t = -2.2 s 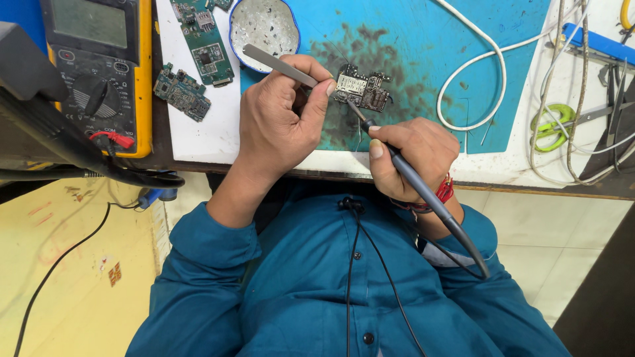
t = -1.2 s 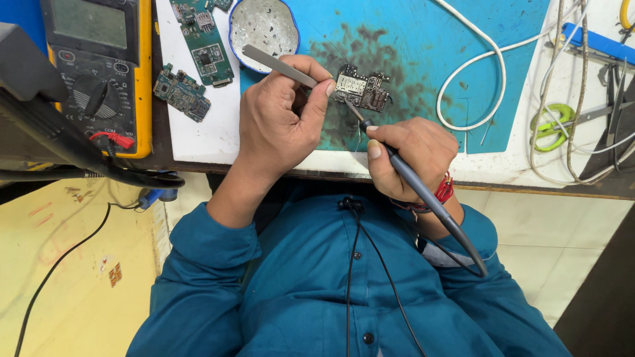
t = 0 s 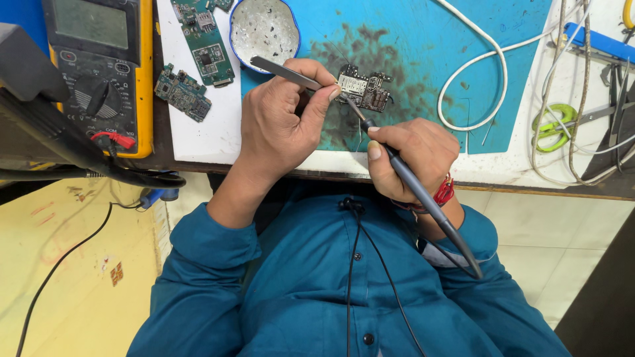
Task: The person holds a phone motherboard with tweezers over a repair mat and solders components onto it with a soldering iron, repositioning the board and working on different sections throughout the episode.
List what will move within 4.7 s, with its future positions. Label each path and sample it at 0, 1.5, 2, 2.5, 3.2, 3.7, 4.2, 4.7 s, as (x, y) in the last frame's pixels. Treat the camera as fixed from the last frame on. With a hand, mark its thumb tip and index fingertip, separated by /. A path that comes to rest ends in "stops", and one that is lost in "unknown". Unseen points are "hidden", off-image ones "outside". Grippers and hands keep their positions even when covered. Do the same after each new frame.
metal tweezers: (295, 76) (289, 74) (289, 74) (291, 76) (300, 114) (256, 162) (264, 165) (261, 148)
grey soldering iron: (407, 175) (406, 175) (408, 175) (409, 176) (404, 197) (385, 212) (385, 212) (371, 188)
black phone motherboard with silver SIM slot: (363, 89) (363, 89) (363, 89) (363, 89) (379, 117) (356, 171) (362, 169) (339, 149)
left hand: (337, 84)/(327, 83) (330, 83)/(322, 81) (332, 82)/(323, 80) (331, 84)/(323, 82) (344, 121)/(337, 117) (308, 159)/(298, 151) (316, 161)/(308, 154) (310, 149)/(302, 137)
right hand: (374, 139)/(377, 132) (373, 138)/(376, 133) (374, 139)/(377, 133) (377, 140)/(380, 134) (394, 166)/(400, 141) (343, 201)/(393, 154) (353, 198)/(390, 163) (335, 179)/(364, 139)

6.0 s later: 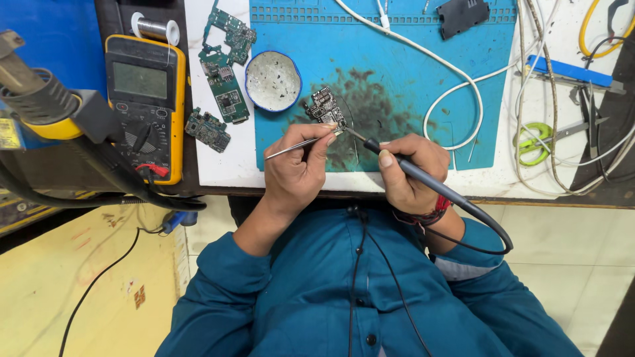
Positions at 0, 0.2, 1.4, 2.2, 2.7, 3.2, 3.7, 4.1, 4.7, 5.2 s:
grey soldering iron: (413, 170) (409, 170) (408, 172) (402, 173) stops

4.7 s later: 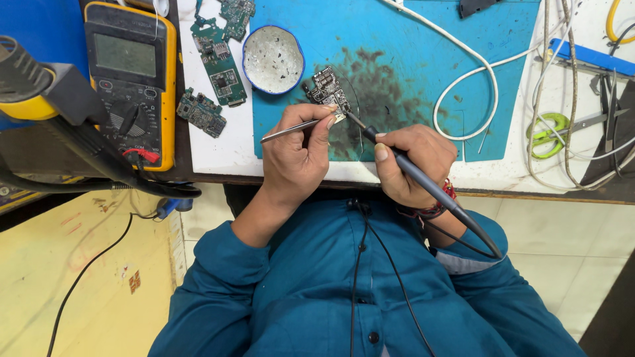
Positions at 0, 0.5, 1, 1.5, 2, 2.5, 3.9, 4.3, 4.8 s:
grey soldering iron: (408, 166) (409, 168) (409, 168) (410, 168) (409, 166) (408, 167) (407, 165) (411, 162) (417, 153)
right hand: (380, 142)/(386, 139) (381, 143)/(387, 141) (380, 143)/(385, 141) (382, 143)/(385, 140) (381, 142)/(385, 140) (380, 142)/(384, 139) (381, 142)/(385, 140) (386, 139)/(393, 135) (388, 139)/(401, 126)

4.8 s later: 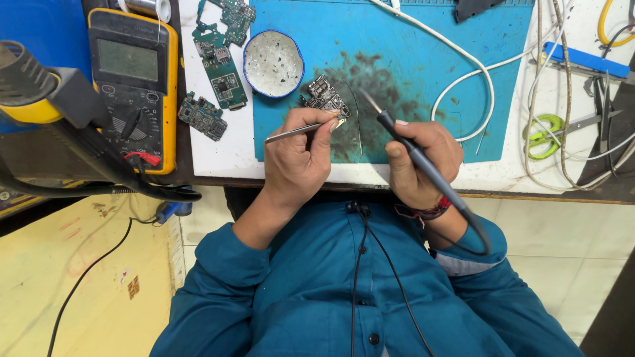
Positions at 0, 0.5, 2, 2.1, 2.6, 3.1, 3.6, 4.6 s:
grey soldering iron: (417, 155) (417, 163) (413, 169) stops
right hand: (388, 141)/(401, 128) (394, 141)/(396, 135) (387, 145)/(391, 146) stops

